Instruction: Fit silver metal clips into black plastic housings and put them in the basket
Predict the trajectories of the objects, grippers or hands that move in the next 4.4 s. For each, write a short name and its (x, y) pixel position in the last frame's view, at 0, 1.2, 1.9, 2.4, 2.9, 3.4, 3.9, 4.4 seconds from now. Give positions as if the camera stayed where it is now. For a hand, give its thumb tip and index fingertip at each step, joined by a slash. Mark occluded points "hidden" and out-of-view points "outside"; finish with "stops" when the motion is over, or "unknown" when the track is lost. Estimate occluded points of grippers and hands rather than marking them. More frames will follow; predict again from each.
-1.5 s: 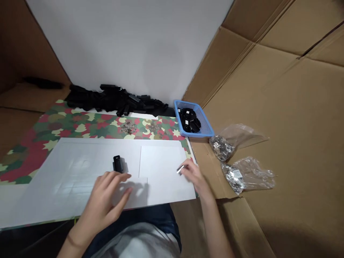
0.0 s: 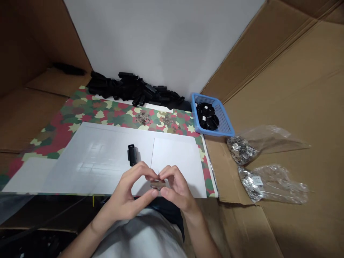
silver metal clip: (157, 184) (158, 187) (152, 185) (153, 184) (152, 184) (151, 182) (150, 183) (214, 164)
left hand: (155, 189)/(157, 180) (156, 189)/(156, 188) (149, 188)/(150, 181) (150, 188)/(149, 184) (150, 185)/(147, 182) (152, 183)/(147, 181) (149, 186)/(149, 181) (126, 171)/(129, 162)
right hand: (162, 189)/(161, 180) (162, 192)/(162, 183) (155, 191)/(157, 183) (158, 190)/(160, 182) (158, 189)/(158, 183) (161, 184)/(155, 184) (155, 189)/(154, 182) (213, 164)/(212, 163)

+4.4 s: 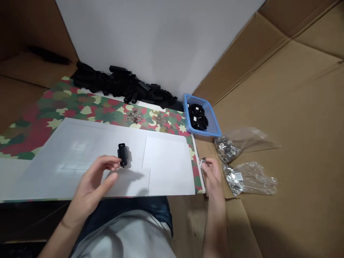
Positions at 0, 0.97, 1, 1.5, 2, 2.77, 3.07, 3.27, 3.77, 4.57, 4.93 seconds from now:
silver metal clip: (203, 162) (153, 187) (153, 188) (148, 186) (194, 161) (153, 181) (159, 171) (169, 153) (175, 153) (150, 186) (148, 184)
left hand: (116, 171)/(119, 162) (149, 189)/(150, 187) (148, 188)/(148, 188) (144, 188)/(144, 187) (120, 155)/(116, 149) (151, 185)/(154, 179) (147, 186)/(149, 180) (177, 245)/(179, 252) (192, 236)/(188, 224) (146, 192)/(146, 180) (148, 190)/(149, 180)
right hand: (202, 162)/(202, 161) (151, 193)/(151, 190) (151, 194)/(150, 190) (149, 192)/(147, 185) (191, 164)/(194, 164) (157, 178)/(151, 180) (161, 173)/(159, 165) (170, 156)/(171, 150) (177, 155)/(175, 149) (154, 191)/(154, 183) (153, 188)/(151, 181)

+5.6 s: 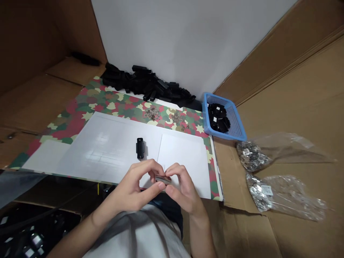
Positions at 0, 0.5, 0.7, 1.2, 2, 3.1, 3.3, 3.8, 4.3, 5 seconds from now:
black plastic housing: (140, 148) (140, 148) (140, 148) (141, 147) (177, 166) (145, 145) (134, 142) stops
silver metal clip: (163, 179) (171, 173) (209, 161) (235, 168) (229, 160) (229, 160) (231, 161) (187, 169) (170, 171) (162, 171)
left hand: (163, 183)/(164, 179) (158, 168)/(159, 159) (143, 152)/(140, 146) (146, 151)/(134, 146) (169, 171)/(174, 162) (138, 154)/(135, 148) (131, 150)/(126, 145) (168, 175)/(170, 162) (163, 175)/(163, 170) (161, 177)/(163, 169)
right hand: (166, 185)/(166, 177) (173, 178)/(173, 172) (206, 165)/(208, 163) (231, 169)/(237, 171) (200, 170)/(195, 166) (218, 165)/(218, 164) (233, 165)/(234, 165) (189, 173)/(189, 168) (175, 172)/(169, 176) (169, 172)/(161, 177)

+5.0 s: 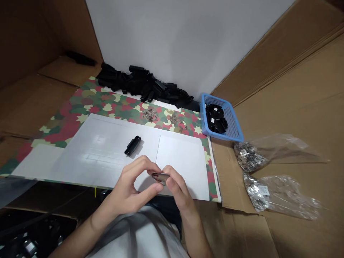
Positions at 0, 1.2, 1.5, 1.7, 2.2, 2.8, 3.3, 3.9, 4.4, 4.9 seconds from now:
black plastic housing: (133, 145) (133, 145) (133, 145) (133, 145) (133, 145) (133, 145) (133, 146) (161, 177) (171, 191) (174, 206)
silver metal clip: (161, 178) (162, 181) (161, 184) (160, 184) (161, 178) (193, 170) (235, 168) (232, 171) stops
left hand: (160, 182)/(162, 174) (159, 186)/(161, 180) (159, 187)/(160, 180) (159, 187)/(160, 182) (159, 179)/(160, 176) (146, 159)/(144, 149) (135, 152)/(128, 146) (155, 175)/(159, 175) (158, 198)/(164, 193) (160, 217)/(166, 209)
right hand: (167, 177)/(159, 182) (164, 179)/(164, 193) (163, 181)/(163, 189) (162, 180)/(164, 189) (170, 175)/(167, 178) (195, 175)/(195, 173) (231, 170)/(235, 172) (196, 177)/(192, 166) (178, 193)/(172, 182) (169, 219)/(167, 203)

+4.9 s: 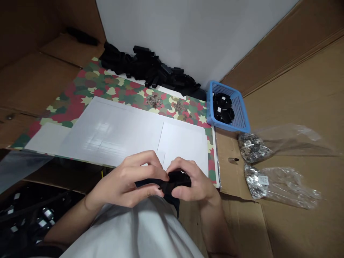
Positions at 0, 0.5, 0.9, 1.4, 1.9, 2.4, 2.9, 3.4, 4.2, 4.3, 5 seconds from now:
black plastic housing: (175, 183) (176, 182) (181, 161) (182, 143) (179, 143) (188, 142) (184, 143) (174, 148) (162, 153) stops
small flat silver plate: hidden hidden hidden hidden hidden (160, 145) (148, 143) (147, 151) (161, 155) stops
left hand: (161, 191)/(167, 185) (163, 198)/(167, 178) (158, 161)/(162, 151) (158, 161)/(166, 152) (162, 160)/(164, 152) (159, 148)/(158, 149) (149, 141)/(145, 144) (146, 146)/(138, 149) (161, 152)/(151, 150) stops
right hand: (170, 193)/(168, 181) (167, 192)/(166, 178) (184, 157)/(178, 165) (184, 141)/(182, 144) (180, 142)/(180, 144) (191, 141)/(187, 144) (189, 139)/(183, 144) (179, 143)/(172, 151) (169, 149)/(163, 157) stops

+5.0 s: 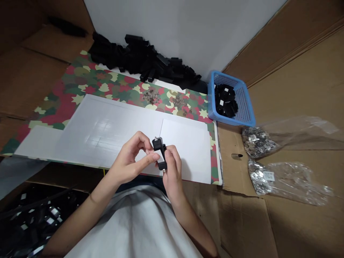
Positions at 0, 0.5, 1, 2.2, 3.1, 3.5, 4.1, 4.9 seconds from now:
small flat silver plate: (159, 156) (161, 155) (161, 155) (161, 161) (159, 165) (161, 165) (162, 163) (163, 161)
left hand: (160, 154)/(149, 151) (160, 154)/(156, 153) (159, 154)/(154, 155) (157, 159)/(156, 159) (155, 162)/(152, 166) (160, 157)/(156, 163) (161, 155)/(157, 159) (160, 155)/(160, 157)

